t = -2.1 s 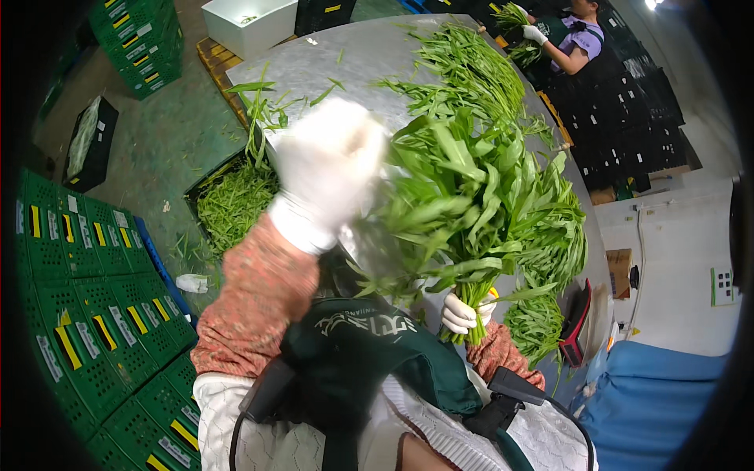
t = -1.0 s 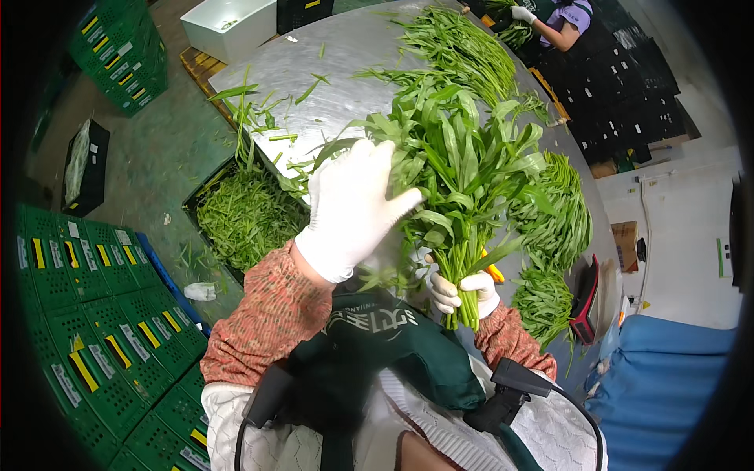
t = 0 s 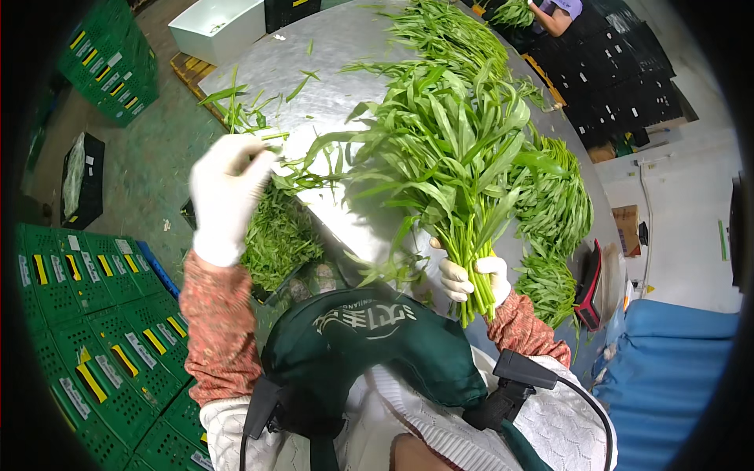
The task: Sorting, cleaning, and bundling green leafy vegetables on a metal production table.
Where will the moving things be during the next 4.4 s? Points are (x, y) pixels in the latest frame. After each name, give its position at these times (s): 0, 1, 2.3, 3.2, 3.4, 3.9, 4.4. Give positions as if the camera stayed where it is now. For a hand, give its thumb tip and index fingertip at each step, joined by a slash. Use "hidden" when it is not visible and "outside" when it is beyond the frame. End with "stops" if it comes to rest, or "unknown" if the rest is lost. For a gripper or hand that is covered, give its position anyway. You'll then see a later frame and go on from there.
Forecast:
bunch of water spinach: (454, 183) (394, 194) (400, 197) (411, 185) (425, 183) (426, 184) (430, 192)
left hand: (269, 160)/(261, 154) (370, 213)/(375, 219) (359, 230)/(364, 232) (374, 253)/(373, 255) (378, 239)/(384, 238) (382, 253)/(381, 232) (366, 170)/(370, 145)
right hand: (483, 263)/(432, 242) (414, 246)/(379, 240) (395, 247)/(377, 238) (414, 265)/(392, 258) (418, 259)/(400, 239) (414, 262)/(402, 240) (426, 281)/(409, 252)

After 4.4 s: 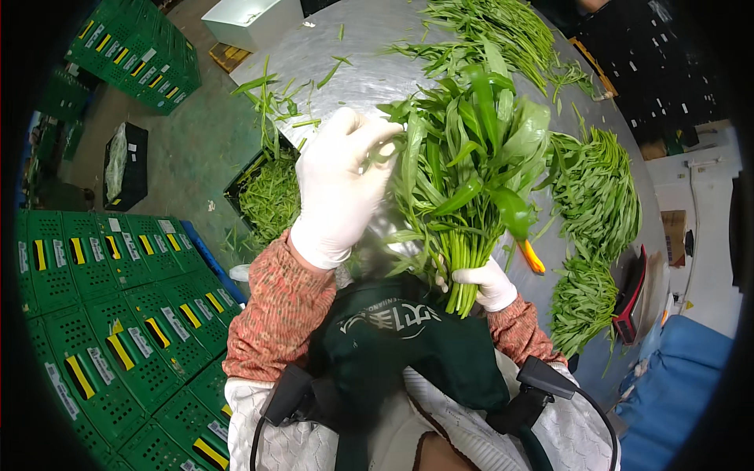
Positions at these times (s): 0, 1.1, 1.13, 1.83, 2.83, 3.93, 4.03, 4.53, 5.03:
bunch of water spinach: (469, 183) (499, 185) (502, 185) (508, 177) (419, 151) (407, 142) (408, 145) (406, 136) (392, 136)
left hand: (390, 159)/(393, 133) (230, 181)/(227, 154) (238, 186)/(236, 157) (308, 183)/(310, 169) (414, 193)/(440, 193) (415, 188)/(442, 176) (424, 201)/(440, 184) (430, 222)/(433, 213) (424, 223)/(426, 213)
right hand: (456, 278)/(443, 245) (512, 275)/(492, 275) (513, 274)/(493, 275) (518, 271)/(488, 251) (446, 225)/(447, 212) (409, 252)/(412, 210) (426, 251)/(430, 215) (437, 182)/(445, 179) (436, 190)/(437, 183)

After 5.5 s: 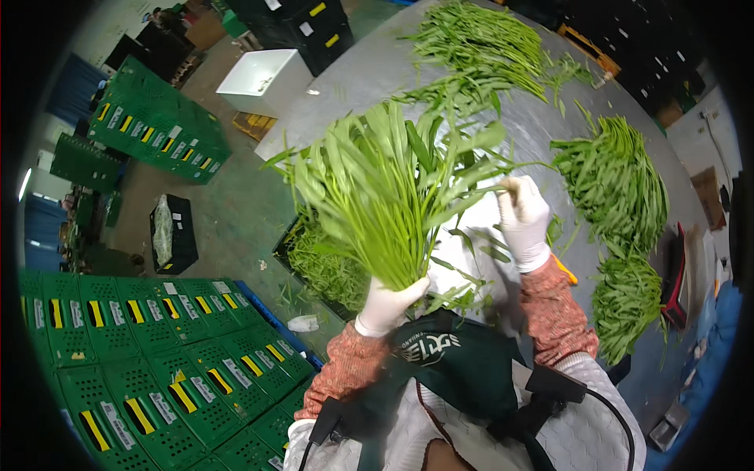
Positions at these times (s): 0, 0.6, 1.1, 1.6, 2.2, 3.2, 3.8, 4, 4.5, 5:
bunch of water spinach: (379, 194) (341, 220) (357, 218) (348, 216) (297, 218) (285, 235) (281, 249) (289, 255) (282, 278) (287, 297)
left hand: (428, 283)/(424, 265) (385, 270)/(377, 255) (384, 263)/(373, 246) (352, 259)/(336, 241) (258, 259)/(249, 239) (222, 267)/(213, 253) (200, 270)/(198, 271) (203, 266)/(195, 264) (199, 275)/(185, 271) (218, 276)/(202, 271)
right hand: (501, 193)/(501, 188) (460, 220)/(468, 214) (536, 149)/(530, 129) (382, 191)/(382, 184) (404, 213)/(408, 202) (426, 201)/(427, 192) (378, 287)/(367, 251) (375, 270)/(376, 258) (385, 195)/(351, 174) (418, 151)/(416, 165)

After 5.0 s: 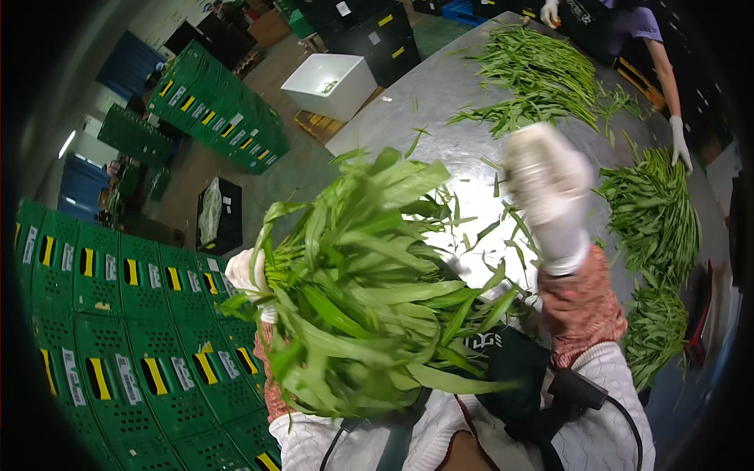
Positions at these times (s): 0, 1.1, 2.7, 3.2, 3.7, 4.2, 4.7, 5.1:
bunch of water spinach: (348, 283) (376, 302) (309, 257) (315, 232) (324, 246) (308, 278) (318, 280) (314, 284)
left hand: (280, 253)/(267, 245) (315, 250)/(308, 245) (344, 315)/(349, 295) (301, 301)/(305, 284) (301, 317)/(306, 306) (290, 333)/(294, 325) (307, 338)/(314, 328) (325, 337)/(342, 317)
right hand: (504, 154)/(501, 165) (461, 170)/(450, 155) (413, 240)/(410, 228) (411, 228)/(408, 213) (365, 195)/(370, 190) (410, 195)/(411, 183) (331, 257)/(332, 248) (327, 272)/(334, 271)

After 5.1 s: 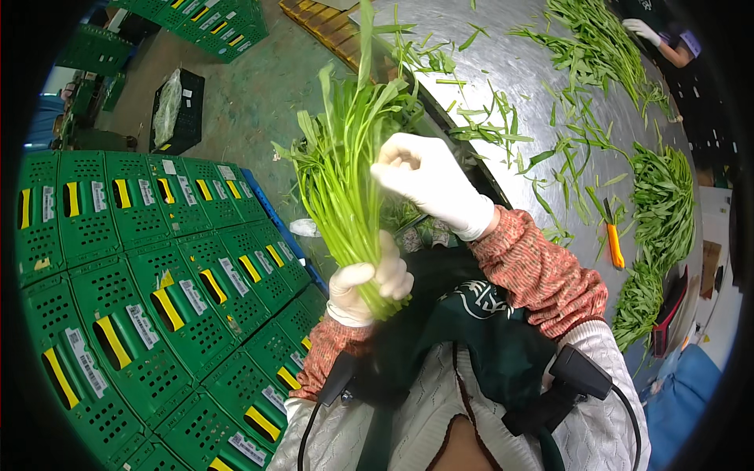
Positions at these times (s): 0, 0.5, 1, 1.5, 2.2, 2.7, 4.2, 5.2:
bunch of water spinach: (348, 188) (305, 214) (293, 215) (331, 188) (393, 175) (421, 177) (523, 124) (423, 133)
left hand: (364, 270)/(388, 240) (302, 293)/(306, 275) (300, 302)/(308, 289) (386, 248)/(389, 222) (436, 267)/(443, 235) (459, 267)/(464, 241) (528, 240)/(531, 224) (489, 201)/(479, 172)
right hand: (373, 171)/(379, 171) (474, 79)/(466, 85) (356, 221)/(353, 210) (370, 256)/(376, 213) (452, 195)/(451, 163) (475, 188)/(477, 182) (547, 194)/(563, 164) (511, 180)/(512, 178)

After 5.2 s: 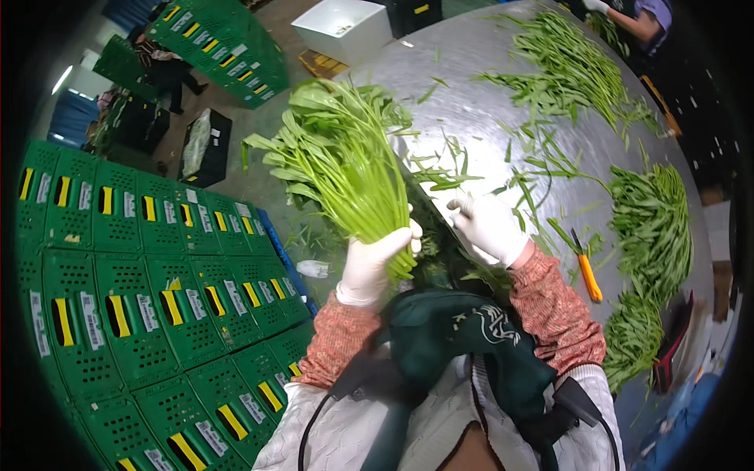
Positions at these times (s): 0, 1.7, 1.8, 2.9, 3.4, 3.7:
bunch of water spinach: (351, 177) (591, 187) (595, 191) (653, 305) (665, 297) (680, 306)
left hand: (408, 230)/(406, 207) (526, 283)/(538, 227) (526, 289)/(536, 234) (561, 315)/(557, 303) (579, 271)/(589, 275) (577, 223)/(576, 226)
right hand: (449, 215)/(455, 214) (552, 215)/(543, 200) (557, 217)/(548, 204) (634, 293)/(628, 285) (648, 278)/(641, 276) (660, 293)/(653, 295)

